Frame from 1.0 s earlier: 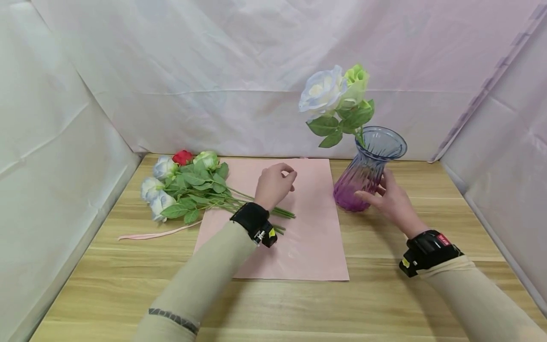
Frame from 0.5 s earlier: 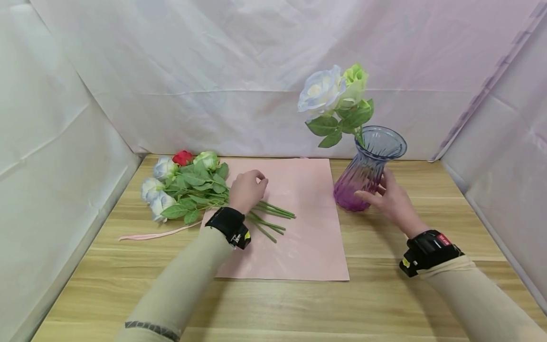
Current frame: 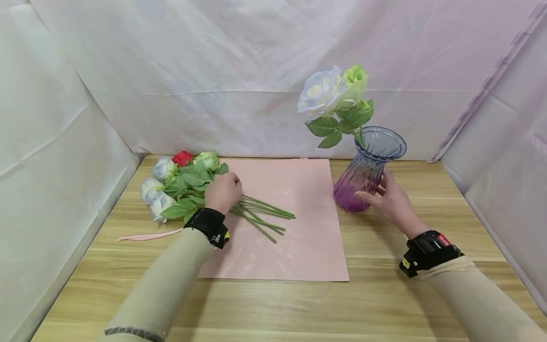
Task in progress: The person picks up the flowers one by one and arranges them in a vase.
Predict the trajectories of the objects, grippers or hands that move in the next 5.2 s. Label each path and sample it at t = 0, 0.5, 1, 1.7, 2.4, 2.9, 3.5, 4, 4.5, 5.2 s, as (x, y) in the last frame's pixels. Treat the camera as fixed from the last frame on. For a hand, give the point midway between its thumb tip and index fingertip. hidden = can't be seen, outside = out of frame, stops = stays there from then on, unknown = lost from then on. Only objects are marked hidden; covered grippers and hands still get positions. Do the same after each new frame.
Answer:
white rose with pale blue edges: (166, 169) (165, 169) (163, 170) (159, 164) (159, 97) (149, 70) (159, 59) (130, 73) (143, 100) (201, 76)
left hand: (239, 185) (224, 190) (222, 181) (224, 164) (226, 155) (231, 147) (248, 141) (252, 129) (275, 124) (301, 119)

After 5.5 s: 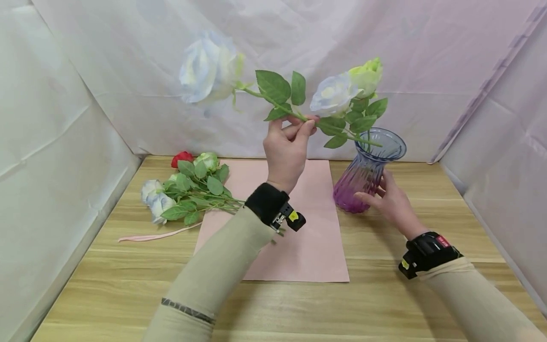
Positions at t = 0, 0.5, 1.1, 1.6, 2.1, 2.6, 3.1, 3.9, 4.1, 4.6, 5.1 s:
white rose with pale blue edges: (211, 69) (212, 79) (224, 64) (249, 69) (291, 78) (322, 75) (347, 38) (342, 99) (346, 105) (339, 106) (329, 90)
left hand: (306, 121) (311, 124) (320, 122) (337, 118) (350, 121) (358, 122) (360, 125) (368, 118) (370, 121) (364, 126) (365, 132)

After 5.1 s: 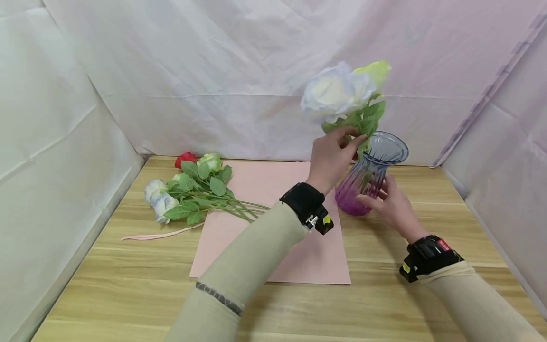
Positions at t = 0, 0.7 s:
white rose with pale blue edges: (330, 94) (353, 96)
left hand: (365, 137) (312, 169)

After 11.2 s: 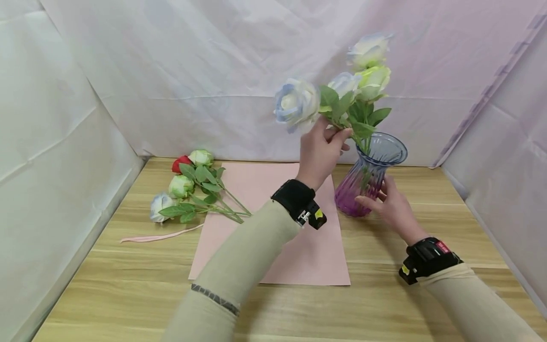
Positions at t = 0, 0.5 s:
blue and white rose: (297, 104) (292, 86)

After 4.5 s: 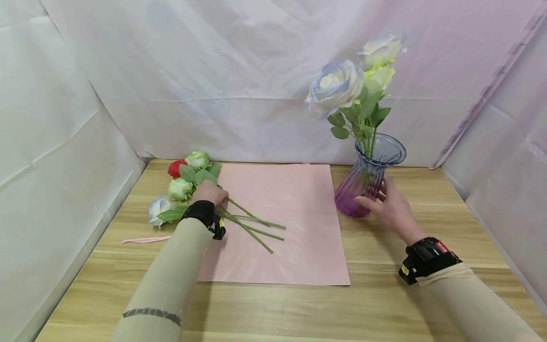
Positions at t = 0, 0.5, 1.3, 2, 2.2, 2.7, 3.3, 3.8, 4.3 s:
light green rose: (197, 161) (197, 157) (214, 110) (199, 76) (197, 72) (167, 109) (185, 130) (200, 126) (220, 119)
left hand: (222, 198) (220, 192) (224, 166) (243, 156) (249, 156) (269, 157) (300, 157) (312, 147) (319, 140)

